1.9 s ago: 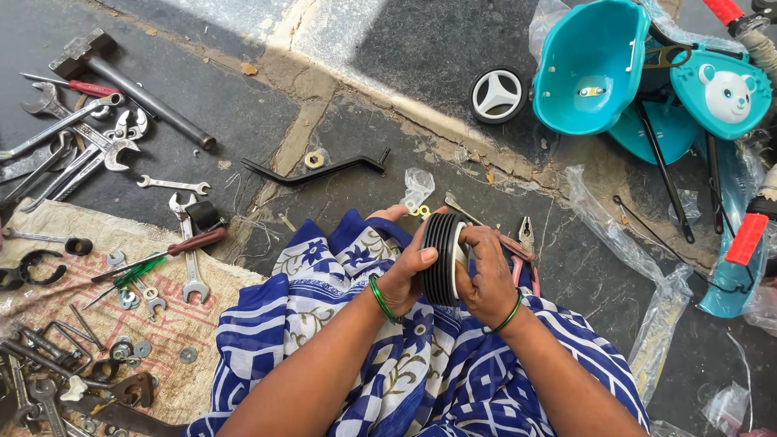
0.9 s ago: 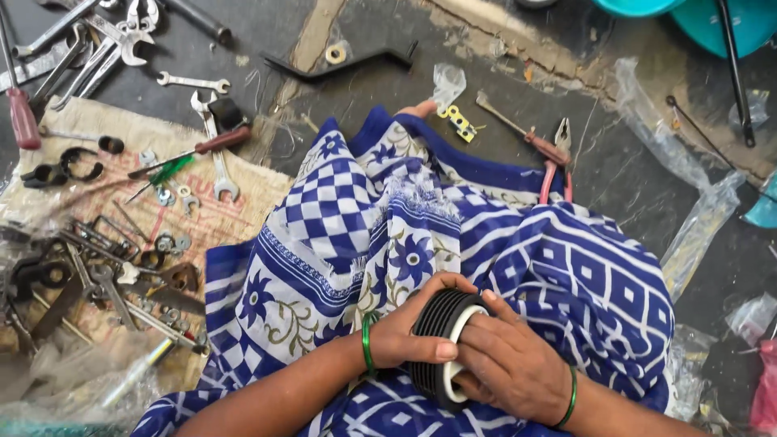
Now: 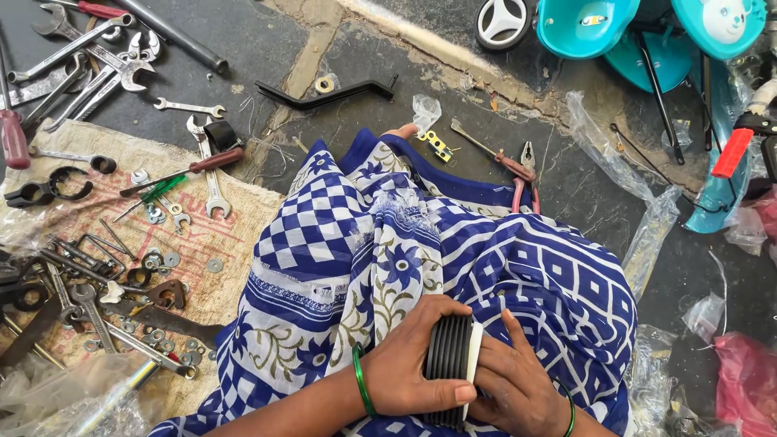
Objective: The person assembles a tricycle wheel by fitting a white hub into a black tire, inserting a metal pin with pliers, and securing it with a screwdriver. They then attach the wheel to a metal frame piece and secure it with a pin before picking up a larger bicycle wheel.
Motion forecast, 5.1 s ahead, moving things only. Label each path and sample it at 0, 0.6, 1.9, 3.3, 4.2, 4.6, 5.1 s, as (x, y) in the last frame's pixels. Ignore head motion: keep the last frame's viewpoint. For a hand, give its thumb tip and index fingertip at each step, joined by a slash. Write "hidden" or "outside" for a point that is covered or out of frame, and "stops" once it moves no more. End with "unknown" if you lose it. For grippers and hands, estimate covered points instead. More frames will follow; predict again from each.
black ribbed plastic wheel: (447, 367) (450, 353) (446, 353) (452, 359) (438, 352) (441, 353) (449, 358)
white three-spoke hub cap: (472, 364) (489, 353) (484, 350) (478, 366) (476, 343) (468, 351) (478, 366)
left hand: (466, 395)/(463, 309) (465, 392)/(457, 295) (463, 392)/(456, 296) outside/(449, 351) (445, 347)/(451, 292) (469, 411)/(462, 322) (474, 372)/(467, 308)
right hand: (457, 396)/(463, 369) (475, 378)/(483, 363) (465, 373)/(470, 323) (465, 419)/(448, 354) (480, 386)/(477, 372) (468, 360)/(461, 323) (464, 354)/(463, 331)

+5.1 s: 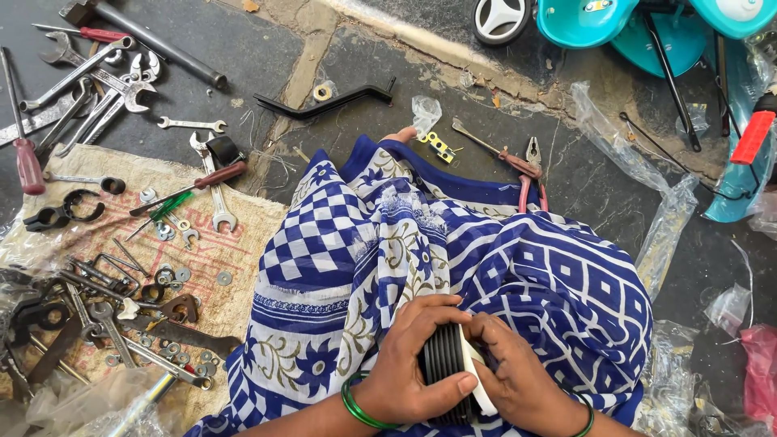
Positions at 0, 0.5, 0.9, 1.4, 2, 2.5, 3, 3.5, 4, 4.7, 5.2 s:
black ribbed plastic wheel: (447, 367) (422, 345) (441, 318) (438, 136) (504, 98) (488, 113) (485, 121) (458, 127) (456, 126) (388, 93) (412, 106)
white three-spoke hub cap: (477, 374) (622, 289) (513, 186) (486, 174) stops
bent black metal axle bracket: (325, 104) (325, 104) (325, 104) (325, 104) (312, 121) (361, 121) (376, 155) (377, 152) (378, 131) hidden hidden
small metal washer: hidden hidden hidden hidden hidden hidden hidden hidden hidden (424, 162) (421, 144)
left hand: (467, 383)/(461, 317) (419, 332)/(424, 293) (431, 280)/(441, 262) (413, 115)/(411, 98) (360, 119)/(363, 104) (410, 132)/(413, 105) (430, 150)/(441, 137) (427, 150)/(428, 132) (462, 167)/(433, 99) (375, 100)/(378, 92) (398, 105)/(403, 102)
right hand: (464, 362)/(464, 338) (618, 281)/(628, 261) (511, 186)/(512, 170) (468, 174)/(472, 117) (529, 117)/(521, 108) (520, 125)/(508, 115) (511, 150)/(507, 114) (478, 158)/(475, 124) (487, 123)/(465, 121) (429, 162)/(437, 159) (442, 101)/(444, 85)

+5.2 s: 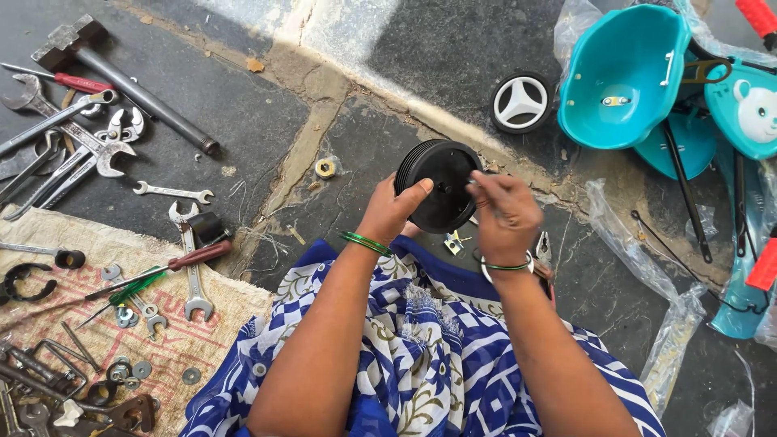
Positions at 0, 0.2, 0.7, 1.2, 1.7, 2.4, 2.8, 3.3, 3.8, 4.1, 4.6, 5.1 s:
black ribbed plastic wheel: (438, 186) (437, 185) (438, 184) (438, 186) (435, 185) (437, 184) (442, 188) (448, 194) (443, 195) (440, 196) (437, 198) (443, 212)
small metal washer: (436, 215) (438, 209) (444, 189) (444, 190) (440, 188) (439, 185) (446, 191) (454, 197) (450, 200) (445, 205) (446, 209) (446, 213)
metal cotter pin: hidden hidden hidden hidden hidden (456, 237) (455, 223) (453, 193) hidden hidden hidden (440, 205)
left hand: (425, 185)/(427, 178) (425, 187)/(427, 180) (426, 184)/(428, 176) (425, 184)/(429, 179) (427, 187)/(430, 176) (426, 190)/(427, 166) (435, 198)/(425, 170) (440, 200)/(427, 173) (438, 197)/(430, 176) (436, 199)/(432, 183) (434, 189)/(431, 187) (429, 194)/(439, 193)
right hand: (473, 188)/(479, 175) (447, 201)/(446, 181) (443, 199)/(446, 180) (433, 199)/(448, 183) (429, 201)/(439, 178) (463, 238)/(460, 235) (480, 214)/(484, 210) (459, 190)/(454, 179) (450, 191)/(443, 179) (447, 197)/(441, 184) (452, 211)/(440, 194) (472, 203)/(441, 197)

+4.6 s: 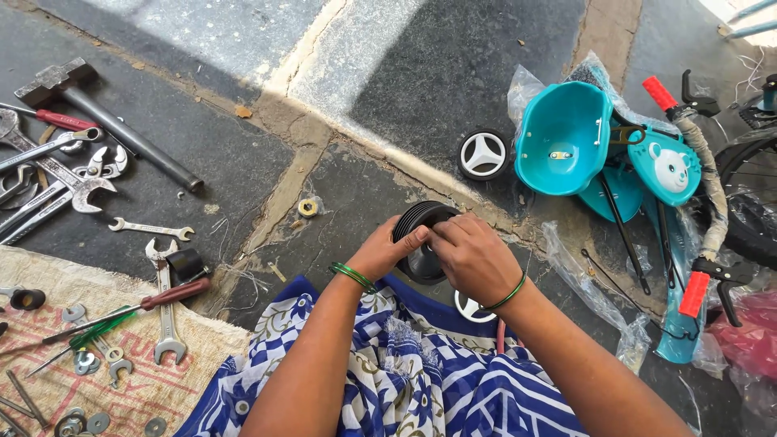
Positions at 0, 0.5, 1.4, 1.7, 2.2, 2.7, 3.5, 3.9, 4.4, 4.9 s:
black ribbed plastic wheel: (426, 240) (431, 253) (429, 264) (428, 266) (427, 255) (417, 259) (506, 310) (704, 409) (542, 410) (670, 381)
flat screwdriver with reddish-brown handle: (484, 292) (484, 292) (484, 292) (484, 292) (484, 292) (478, 276) (673, 317) outside (698, 387) outside
small metal washer: (434, 251) (433, 254) (432, 262) (431, 264) (427, 256) (417, 260) (510, 315) (735, 432) (542, 409) (670, 385)
metal cotter pin: hidden (430, 247) (429, 254) (430, 261) (432, 262) (421, 265) (517, 320) outside (555, 402) (685, 392)
left hand: (423, 231)/(418, 229) (418, 236)/(426, 234) (419, 232)/(426, 241) (421, 233)/(426, 243) (419, 246)/(413, 224) (413, 258)/(396, 248) (503, 319)/(490, 278) outside/(704, 387) outside/(520, 379) (668, 402)/(625, 342)
right hand: (442, 253)/(430, 237) (460, 245)/(431, 240) (452, 251)/(429, 247) (449, 256)/(430, 252) (476, 241)/(465, 234) (508, 292)/(500, 279) (652, 357)/(649, 328) outside/(767, 404) (586, 414)/(603, 367) outside

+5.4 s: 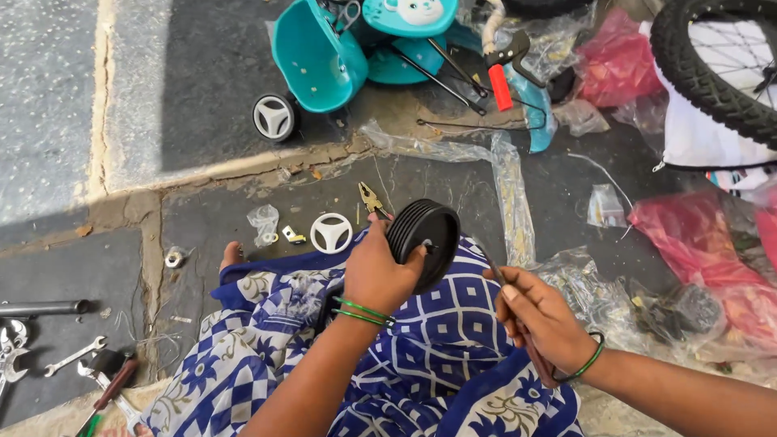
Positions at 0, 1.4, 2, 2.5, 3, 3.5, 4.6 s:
black ribbed plastic wheel: (422, 245) (421, 292) (421, 302) stops
flat screwdriver with reddish-brown handle: (515, 310) (468, 328) (462, 334) (461, 328) (460, 330) stops
left hand: (423, 245)/(390, 217) (419, 308)/(399, 281) (422, 319)/(399, 289) (418, 323)/(396, 289) (419, 323)/(396, 289) (415, 326)/(397, 292) (415, 321)/(401, 286)
right hand: (509, 291)/(488, 277) (464, 345)/(457, 312) (459, 353)/(452, 323) (470, 353)/(456, 314) (467, 356)/(458, 312) (477, 357)/(461, 313) (452, 344)/(446, 316)

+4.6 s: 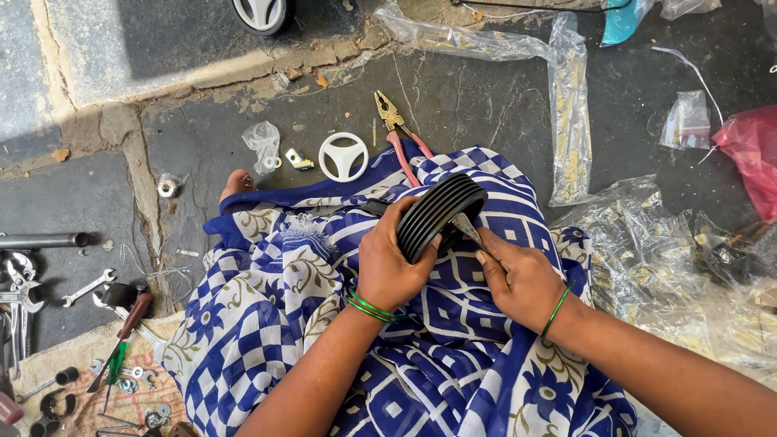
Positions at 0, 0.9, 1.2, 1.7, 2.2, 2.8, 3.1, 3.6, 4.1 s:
black ribbed plastic wheel: (441, 216) (431, 207) (437, 206) (427, 191) (200, 152) (256, 145) (259, 148) (259, 142) (270, 152)
bent black metal axle bracket: (375, 206) (373, 206) (373, 206) (354, 196) hidden hidden hidden hidden hidden
flat screwdriver with reddish-brown handle: (488, 250) (489, 232) (490, 231) (469, 216) (421, 76) (276, 71) stops
pink-handled pliers: (396, 125) (396, 125) (396, 125) (396, 125) (396, 125) (396, 96) (401, 102) (413, 77) (394, 155)
small metal washer: hidden hidden hidden hidden (205, 150) (259, 144) (262, 148) (264, 141) (273, 152)
metal cotter pin: hidden hidden hidden hidden (209, 142) (265, 138) (265, 141) (267, 134) (276, 144)
left hand: (437, 238)/(419, 197) (432, 220)/(405, 186) (438, 221)/(410, 190) (429, 206)/(401, 176) (193, 158)/(175, 142) (250, 151)/(239, 138) (252, 158)/(242, 139) (258, 155)/(241, 133) (266, 162)/(252, 143)
right hand: (481, 258)/(474, 227) (490, 243)/(481, 212) (493, 247)/(487, 215) (478, 223)/(464, 197) (427, 47)/(420, 29) (393, 128)/(401, 112) (405, 121)/(421, 124) (401, 64)/(414, 64) (450, 203)/(427, 160)

